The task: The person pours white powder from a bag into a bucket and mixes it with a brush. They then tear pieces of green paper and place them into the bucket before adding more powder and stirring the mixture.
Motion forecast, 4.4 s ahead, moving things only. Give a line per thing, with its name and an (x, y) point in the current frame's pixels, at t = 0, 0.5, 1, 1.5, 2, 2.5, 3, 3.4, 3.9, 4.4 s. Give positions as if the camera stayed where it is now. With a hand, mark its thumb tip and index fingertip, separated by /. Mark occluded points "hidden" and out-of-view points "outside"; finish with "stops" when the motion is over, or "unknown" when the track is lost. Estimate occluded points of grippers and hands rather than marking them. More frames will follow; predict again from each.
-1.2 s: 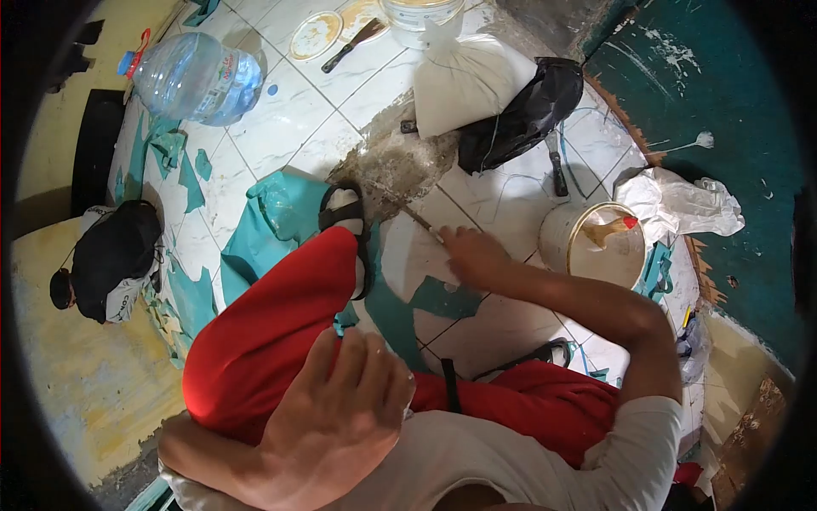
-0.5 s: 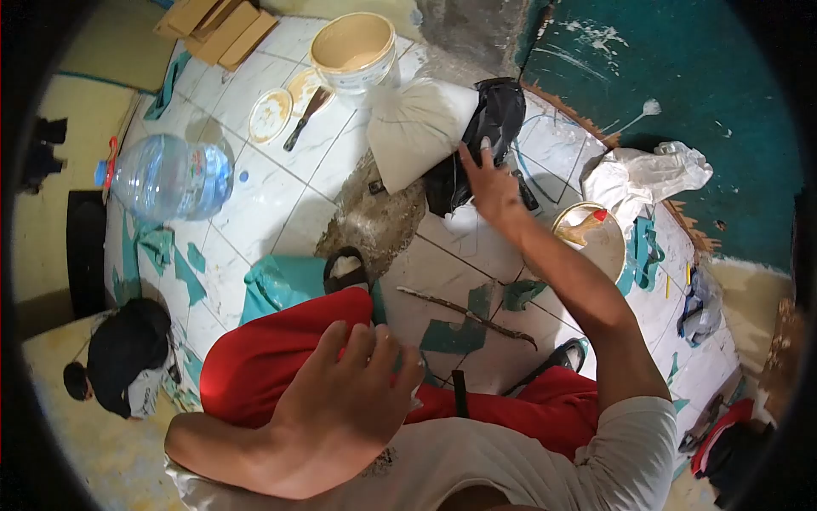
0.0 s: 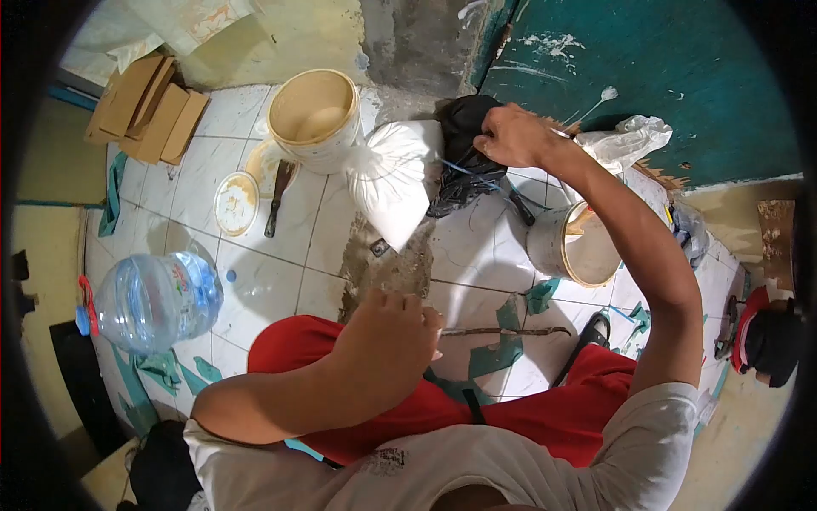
black plastic bag: (467, 153) (534, 76) (553, 156) stops
bag of white powder: (396, 179) (396, 179) (396, 179) (389, 188) (448, 160) (432, 125) (389, 118) (399, 137) (423, 140) (400, 125)
left hand: (428, 356)/(419, 324) (392, 326)/(387, 296) (413, 349)/(404, 315) (386, 338)/(386, 310) (369, 316)/(369, 296) (366, 277)/(361, 258) (368, 267)/(366, 252) (359, 288)/(352, 266) (360, 312)/(358, 287) (367, 297)/(359, 276)
right hand: (484, 131)/(498, 132) outside (542, 101)/(533, 66) (359, 169)/(363, 152) (470, 109)/(470, 104) (447, 65)/(447, 61) (386, 84)/(390, 60) (402, 124)/(424, 86) (451, 125)/(455, 116) (386, 65)/(398, 60)

